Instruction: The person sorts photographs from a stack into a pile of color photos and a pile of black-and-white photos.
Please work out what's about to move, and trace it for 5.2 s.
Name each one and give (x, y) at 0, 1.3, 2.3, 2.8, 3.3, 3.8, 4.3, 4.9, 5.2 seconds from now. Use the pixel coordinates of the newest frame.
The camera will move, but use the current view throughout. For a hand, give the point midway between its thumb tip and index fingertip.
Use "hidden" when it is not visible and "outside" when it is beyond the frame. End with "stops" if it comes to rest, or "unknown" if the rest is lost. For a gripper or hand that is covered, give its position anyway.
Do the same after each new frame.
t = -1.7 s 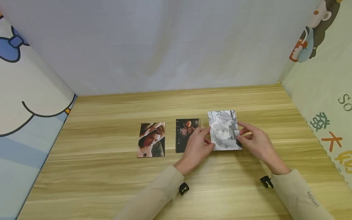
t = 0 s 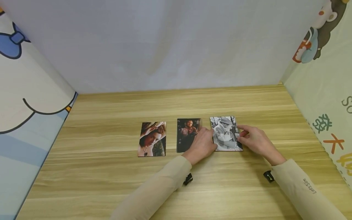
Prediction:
left hand: (209, 141) (215, 133) (199, 128) (187, 129) (179, 130) (178, 131) (178, 132) stops
right hand: (232, 131) (234, 128) (233, 123) (225, 125) (215, 127) (207, 129) (201, 131) (197, 132) (196, 133)

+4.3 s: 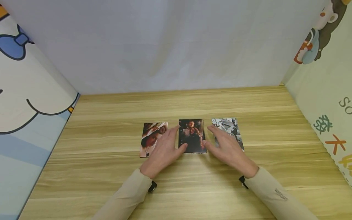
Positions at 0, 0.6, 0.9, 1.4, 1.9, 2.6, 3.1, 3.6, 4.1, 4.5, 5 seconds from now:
dark color photo with warmly lit figures: (192, 136) (192, 136) (192, 136) (192, 136) (192, 135) (192, 134) (191, 132) (191, 131) (189, 129) (185, 129) (179, 131)
left hand: (180, 133) (181, 134) (182, 135) (182, 135) (183, 136) (179, 133) (176, 133) (175, 132) (171, 131) (169, 132) (163, 134)
right hand: (202, 132) (199, 133) (198, 133) (197, 135) (197, 135) (200, 133) (202, 133) (202, 132) (200, 131) (197, 132) (191, 131)

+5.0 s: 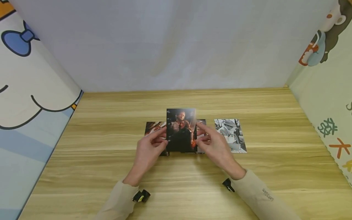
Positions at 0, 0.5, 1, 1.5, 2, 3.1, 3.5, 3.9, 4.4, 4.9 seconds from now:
dark color photo with warmly lit figures: (181, 130) (175, 131) (168, 131) (163, 131) (159, 131) (156, 135) (156, 136) stops
left hand: (165, 133) (158, 134) (153, 134) (148, 134) (144, 133) (142, 135) (142, 136) (142, 138) stops
right hand: (193, 131) (187, 132) (181, 132) (176, 132) (171, 132) (167, 133) (166, 134) (165, 137) stops

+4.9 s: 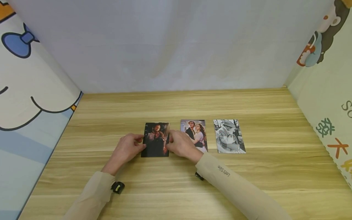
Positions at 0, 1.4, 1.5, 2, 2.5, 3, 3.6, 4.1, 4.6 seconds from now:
left hand: (144, 139) (167, 132) (168, 132) (178, 134) (182, 135) (182, 135) stops
right hand: (166, 138) (189, 130) (191, 130) (198, 131) (200, 132) stops

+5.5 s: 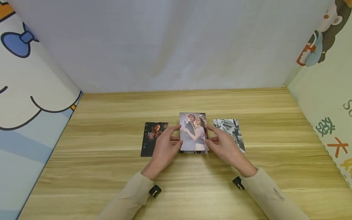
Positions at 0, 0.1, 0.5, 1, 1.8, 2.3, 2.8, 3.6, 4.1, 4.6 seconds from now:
color photo of an embracing couple: (194, 131) (194, 131) (193, 129) (191, 127) (183, 126) (176, 126) (170, 127) (162, 130) (157, 131) (155, 133)
left hand: (179, 132) (179, 132) (178, 131) (174, 130) (166, 130) (160, 130) (153, 130) (146, 133) (142, 132) (140, 134)
right hand: (202, 131) (202, 131) (205, 129) (203, 128) (194, 128) (188, 128) (182, 129) (174, 129) (169, 130) (167, 132)

